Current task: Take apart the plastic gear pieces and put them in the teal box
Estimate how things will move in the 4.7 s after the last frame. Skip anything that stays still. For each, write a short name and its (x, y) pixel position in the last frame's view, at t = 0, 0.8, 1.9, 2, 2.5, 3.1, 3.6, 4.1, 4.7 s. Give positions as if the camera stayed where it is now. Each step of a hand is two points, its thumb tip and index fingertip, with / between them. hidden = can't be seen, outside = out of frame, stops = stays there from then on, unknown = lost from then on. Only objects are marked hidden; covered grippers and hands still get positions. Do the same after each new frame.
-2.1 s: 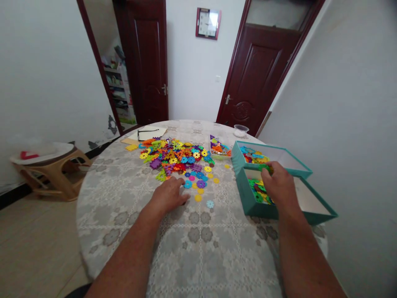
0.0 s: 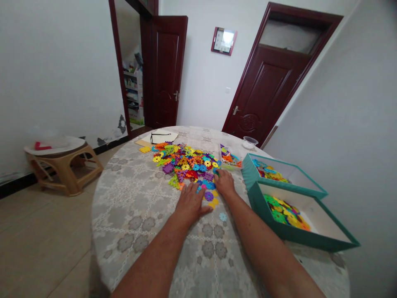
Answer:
purple gear piece: (209, 196) hidden (218, 205) (218, 205) (219, 200) (231, 188) (285, 186) (273, 197) hidden
left hand: (211, 210)/(206, 190) (205, 201)/(202, 186) (214, 205)/(217, 198) (215, 204)/(218, 198) (213, 199)/(215, 198) (205, 199)/(205, 190) (198, 200)/(199, 197) (198, 199)/(199, 195) (211, 213)/(217, 203)
right hand: (216, 175)/(216, 171) (221, 212)/(222, 196) (216, 209)/(213, 202) (217, 209)/(215, 204) (220, 207)/(220, 207) (229, 196)/(229, 197) (287, 193)/(285, 191) (226, 219)/(225, 197) (219, 212)/(217, 203)

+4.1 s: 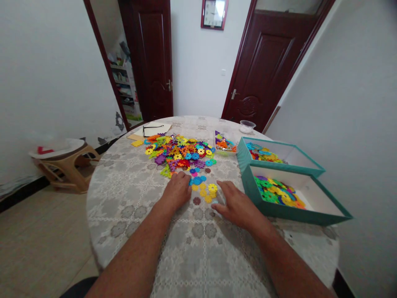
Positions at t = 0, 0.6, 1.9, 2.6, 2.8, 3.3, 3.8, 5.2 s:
bunch of yellow and blue gear pieces: (208, 191) (207, 191) (209, 187) (209, 186) (210, 185) (210, 184) (216, 182) (206, 195)
left hand: (190, 187)/(191, 183) (203, 199)/(209, 189) (205, 193)/(207, 182) (208, 194)/(207, 181) (205, 194)/(206, 183) (205, 194)/(204, 183) (203, 196)/(207, 185) (201, 199)/(202, 197)
right hand: (215, 204)/(214, 183) (211, 197)/(209, 189) (210, 192)/(207, 188) (207, 194)/(206, 190) (208, 192)/(205, 189) (206, 193)/(203, 188) (216, 187)/(212, 185) (210, 200)/(208, 197)

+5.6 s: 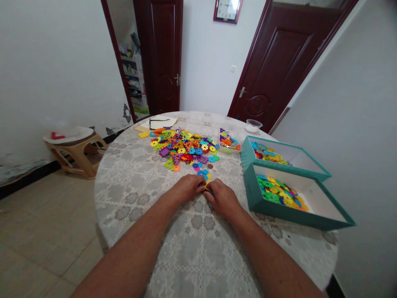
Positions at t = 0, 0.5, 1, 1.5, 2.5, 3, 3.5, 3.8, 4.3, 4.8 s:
bunch of yellow and blue gear pieces: (206, 187) (206, 186) (205, 183) (210, 184) (215, 182) (251, 167) hidden hidden hidden hidden
brown gear piece: (201, 194) (201, 194) (201, 194) (201, 194) (214, 182) hidden hidden hidden hidden hidden
bunch of mostly blue gear pieces: (203, 174) (203, 174) (203, 174) (203, 174) (204, 175) (205, 175) (206, 180) (206, 188) stops
left hand: (203, 189)/(204, 189) (202, 188)/(203, 189) (200, 190)/(204, 186) (200, 189)/(205, 183) (202, 182)/(205, 181) (198, 183)/(205, 173) (201, 185)/(210, 178) (202, 187)/(208, 186) (201, 186)/(208, 184) (204, 192)/(205, 183)
right hand: (206, 193)/(208, 191) (205, 193)/(207, 190) (206, 189)/(208, 191) (211, 186)/(211, 190) (216, 183)/(214, 186) (251, 173)/(246, 163) (209, 185)/(208, 175) (211, 188)/(207, 184) (214, 183)/(211, 185) (221, 197)/(220, 193)

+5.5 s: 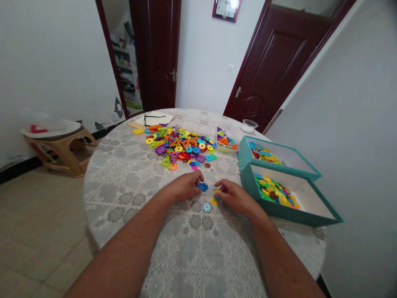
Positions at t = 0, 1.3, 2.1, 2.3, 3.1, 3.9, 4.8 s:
bunch of mostly blue gear pieces: (202, 186) (205, 202) (204, 202) (204, 204) (209, 192) (251, 176) hidden
left hand: (198, 193)/(203, 184) (198, 210)/(203, 202) (197, 210)/(200, 202) (197, 212)/(200, 203) (207, 195)/(210, 191) (206, 171)/(202, 174) (183, 153)/(181, 146)
right hand: (218, 194)/(214, 189) (211, 210)/(208, 206) (210, 211)/(205, 204) (210, 212)/(207, 209) (209, 182)/(205, 184) (252, 165)/(247, 164) (197, 200)/(195, 188)

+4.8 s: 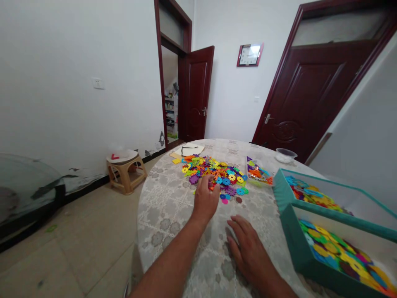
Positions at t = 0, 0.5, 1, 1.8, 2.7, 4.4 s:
pile of colorful plastic gear pieces: (215, 176) (215, 176) (216, 176) (218, 180) (231, 189) (229, 195)
left hand: (216, 185)/(214, 178) (190, 159)/(183, 153) (196, 158)/(189, 157) (213, 182)/(209, 177) (227, 195)/(225, 191) (212, 163)/(208, 164)
right hand: (231, 238)/(227, 223) (230, 242)/(227, 230) (233, 243)/(227, 231) (230, 241)/(227, 228) (239, 235)/(233, 223) unknown

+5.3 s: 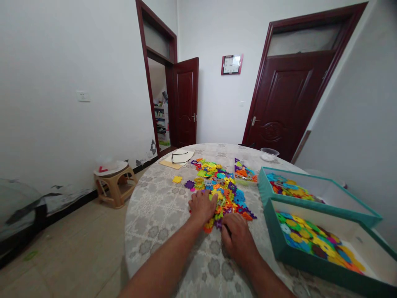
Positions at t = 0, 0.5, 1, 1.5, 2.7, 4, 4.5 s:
pile of colorful plastic gear pieces: (220, 192) (217, 195) (217, 195) (219, 197) (223, 199) (220, 201) (218, 204)
yellow gear piece: (177, 179) (177, 179) (188, 183) (200, 187) (200, 187) hidden hidden
left hand: (216, 195)/(210, 192) (188, 184)/(183, 178) unknown
right hand: (226, 226)/(222, 228) (231, 223)/(226, 224) (238, 220)/(231, 218) (244, 219)/(244, 207) (248, 209)/(243, 206) (240, 223)/(236, 216) (241, 225)/(239, 225)

